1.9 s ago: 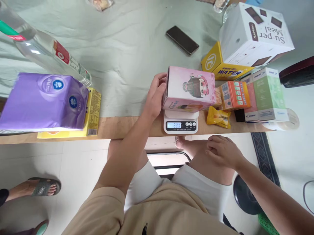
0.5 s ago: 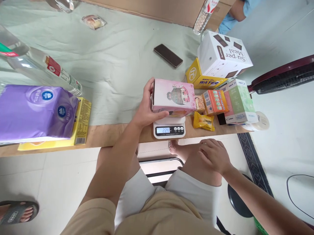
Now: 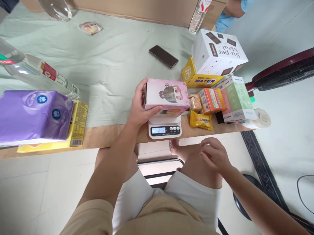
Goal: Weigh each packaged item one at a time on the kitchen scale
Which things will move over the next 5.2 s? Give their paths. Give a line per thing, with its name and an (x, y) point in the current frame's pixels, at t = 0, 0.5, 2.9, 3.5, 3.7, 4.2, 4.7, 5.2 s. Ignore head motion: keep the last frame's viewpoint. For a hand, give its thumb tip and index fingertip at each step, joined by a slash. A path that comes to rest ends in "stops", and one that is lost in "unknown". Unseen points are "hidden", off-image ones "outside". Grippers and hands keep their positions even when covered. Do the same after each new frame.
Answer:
pink cartoon box: (166, 97) (177, 92) (272, 2) (237, 27) (232, 27) (229, 38) stops
left hand: (160, 113)/(147, 79) (167, 112)/(153, 78) outside (255, 18)/outside (237, 29)/outside (170, 67)/(168, 76) (76, 110)/(83, 111) outside
right hand: (200, 149)/(202, 155) (200, 122)/(195, 129) (248, 101)/(234, 105) (248, 78)/(233, 72) (243, 77)/(229, 70) (232, 79)/(218, 73) (172, 102)/(163, 99) (51, 119)/(49, 103)

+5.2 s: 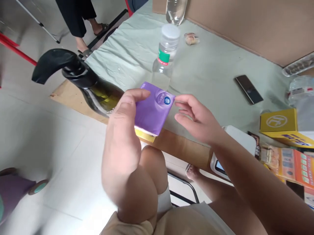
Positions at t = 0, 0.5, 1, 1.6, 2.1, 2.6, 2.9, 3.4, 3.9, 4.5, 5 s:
purple tissue pack: (155, 108) (164, 114) (224, 133) (300, 159) (274, 151) (256, 138) (257, 136) outside outside stops
yellow puff snack box: (146, 135) (146, 135) (146, 135) (146, 135) (146, 135) (146, 135) (146, 135) (146, 135) (146, 135) (146, 135) (149, 116)
left hand: (131, 95)/(150, 98) (115, 87)/(165, 104) outside (302, 138)/(263, 140) (273, 176)/(278, 133) (261, 164)/(261, 118) (263, 165)/(276, 126) outside outside/(313, 153) (180, 119)/(177, 115) (155, 121)/(148, 113)
right hand: (172, 116)/(173, 101) (177, 114)/(180, 101) unknown

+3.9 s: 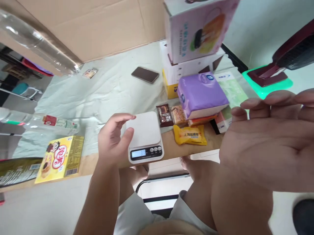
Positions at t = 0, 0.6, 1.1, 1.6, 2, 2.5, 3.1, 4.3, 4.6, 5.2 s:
yellow puff snack box: (60, 158) (60, 158) (62, 159) (90, 142) (134, 128) (139, 129) (139, 129) (148, 100) (150, 94) (150, 94)
left hand: (134, 130)/(133, 118) (49, 160)/(50, 157) (49, 169)/(48, 165) unknown
right hand: outside/(271, 101) (76, 163)/(79, 157) (68, 153)/(69, 140) (89, 141)/(97, 129) (148, 127)/(153, 116) (163, 126)/(165, 116) (160, 122)/(162, 117) (169, 112)/(168, 112) (158, 115)/(156, 115) (105, 149)/(104, 144)

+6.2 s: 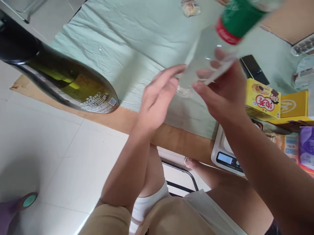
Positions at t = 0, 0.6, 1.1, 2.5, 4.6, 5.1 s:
clear bottle with green label: (218, 46) outside (309, 128) outside (267, 59) (267, 59)
dark green pump bottle: (61, 77) (61, 77) (61, 77) (61, 77) (61, 77) (86, 67)
left hand: (179, 71)/(195, 70) (294, 155)/(295, 148) (267, 126)/(242, 120) outside/(297, 120) unknown
right hand: (189, 86)/(203, 62) (277, 151)/(287, 137) outside/(312, 147) outside/(303, 146) (236, 145)/(233, 139) (119, 107)/(115, 85)

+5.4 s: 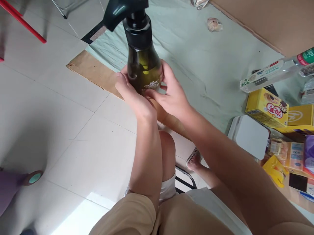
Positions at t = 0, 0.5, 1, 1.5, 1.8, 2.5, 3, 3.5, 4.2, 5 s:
purple tissue pack: (310, 154) (310, 154) (310, 154) (310, 154) (310, 154) (310, 154) (310, 154) (310, 154) (310, 154) outside
dark green pump bottle: (143, 57) outside outside outside outside outside outside outside (287, 78) (284, 83)
left hand: (114, 66)/(138, 65) outside outside/(308, 110) (238, 111)/(243, 119) (269, 110)/(247, 116) (270, 114)/(254, 108) (299, 149)/(294, 121) (306, 116)/(293, 93) (277, 97)/(260, 78) outside
right hand: (147, 91)/(153, 59) (281, 134)/(310, 116) outside/(311, 131) outside outside outside outside/(305, 139) outside outside/(305, 136) outside

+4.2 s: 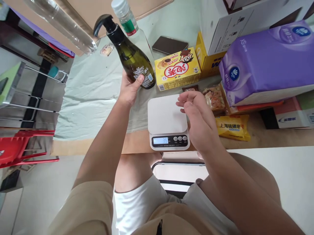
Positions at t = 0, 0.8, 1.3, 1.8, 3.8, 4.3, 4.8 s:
purple tissue pack: (270, 63) (263, 61) (232, 55) (164, 104) (133, 112) (113, 117) (113, 120)
left hand: (144, 78)/(135, 67) (260, 68)/(231, 64) (219, 76)/(200, 65) (156, 114)/(152, 105) (114, 126)/(117, 120) (100, 121)/(94, 115) (99, 120)/(90, 120)
right hand: (183, 101)/(178, 99) outside outside/(298, 80) (182, 113)/(176, 102) (143, 153)/(135, 127) (158, 136)/(153, 126) (178, 136)/(171, 127)

